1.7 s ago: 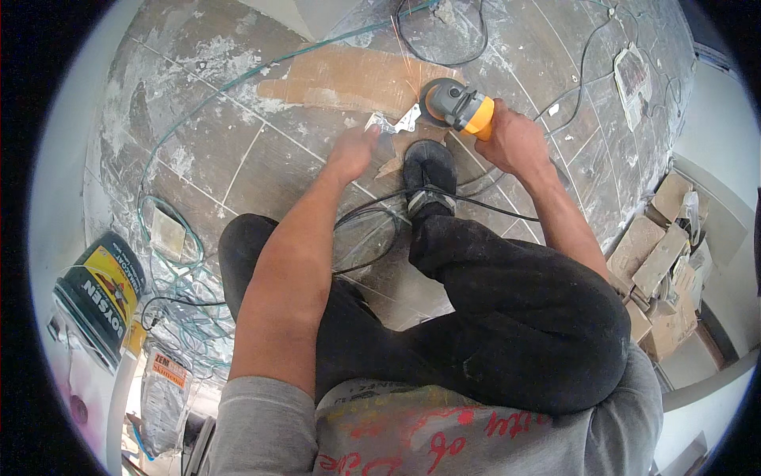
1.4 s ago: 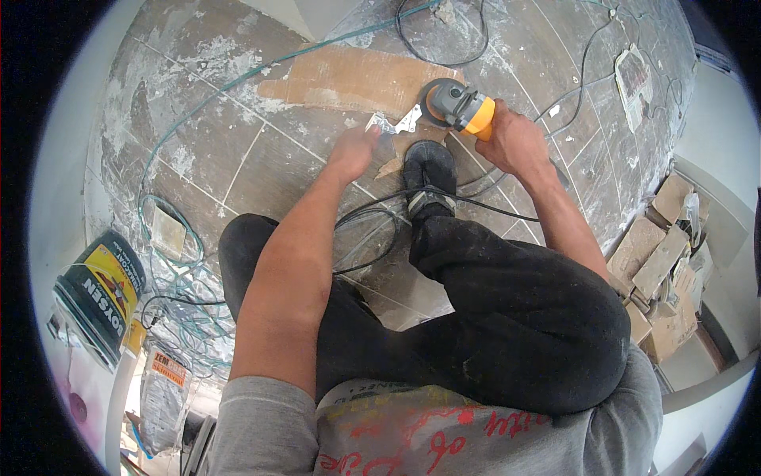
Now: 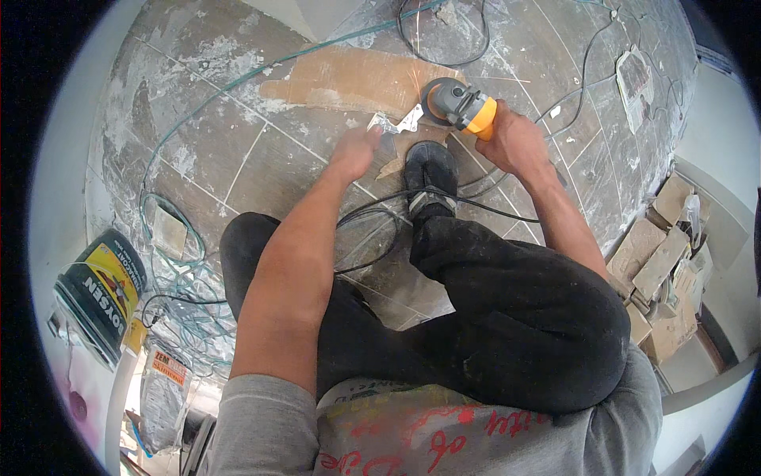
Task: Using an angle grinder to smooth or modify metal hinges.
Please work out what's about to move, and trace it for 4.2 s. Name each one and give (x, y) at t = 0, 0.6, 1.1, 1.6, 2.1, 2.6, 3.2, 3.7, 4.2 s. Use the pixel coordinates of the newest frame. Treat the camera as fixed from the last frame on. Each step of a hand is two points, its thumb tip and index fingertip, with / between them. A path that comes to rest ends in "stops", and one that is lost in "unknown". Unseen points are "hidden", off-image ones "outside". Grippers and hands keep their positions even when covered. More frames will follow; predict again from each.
yellow and gray angle grinder: (482, 115) (481, 115) (482, 117) (492, 108) (520, 111) (543, 113) (552, 124) (524, 124) (537, 125)
shiny metal hinge: (400, 126) (399, 126) (400, 126) (401, 124) (415, 116) (401, 102) (401, 115) (403, 122) (380, 105)
left hand: (380, 126)/(369, 148) (380, 126)/(369, 146) (380, 125)/(371, 146) (380, 125)/(370, 147) (381, 118)/(375, 141) (362, 111)/(347, 134) (360, 127)/(357, 155) (371, 142)/(363, 155) (352, 125)/(354, 139)
right hand: (486, 137)/(499, 115) (488, 138)/(499, 113) (488, 138)/(500, 115) (493, 132)/(508, 106) (513, 132)/(530, 106) (528, 134)/(543, 108) (537, 140)/(559, 106) (516, 145)/(539, 115) (522, 140)/(539, 111)

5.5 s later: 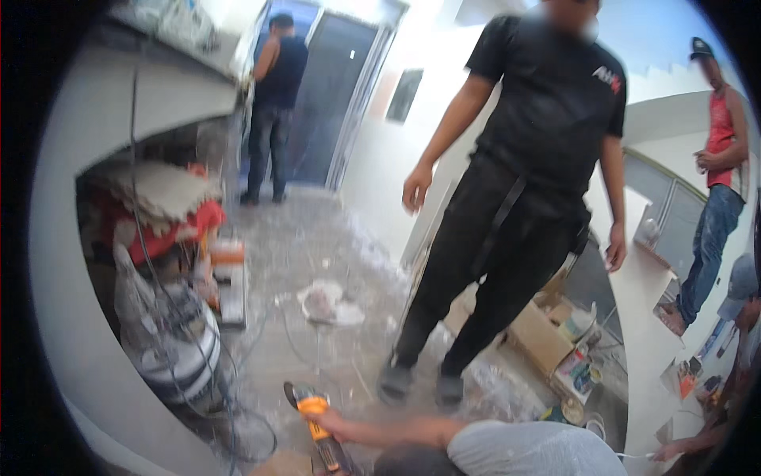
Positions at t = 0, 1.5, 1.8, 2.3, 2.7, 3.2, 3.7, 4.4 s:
yellow and gray angle grinder: (316, 419) (317, 455) (318, 462) outside outside outside outside hidden
left hand: (342, 467)/(340, 465) outside outside unknown
right hand: (302, 416)/(305, 414) (308, 450)/(302, 455) (316, 459)/(307, 466) outside outside outside outside unknown

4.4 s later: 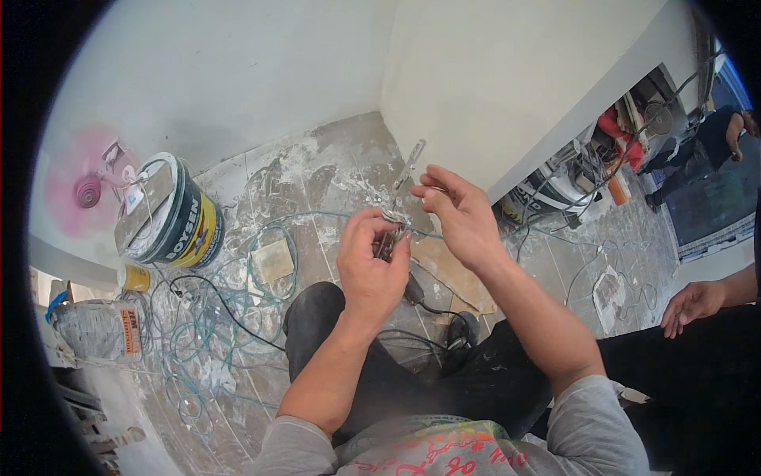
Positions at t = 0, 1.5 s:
right hand: (427, 193)/(425, 173) (429, 167)/(418, 171)

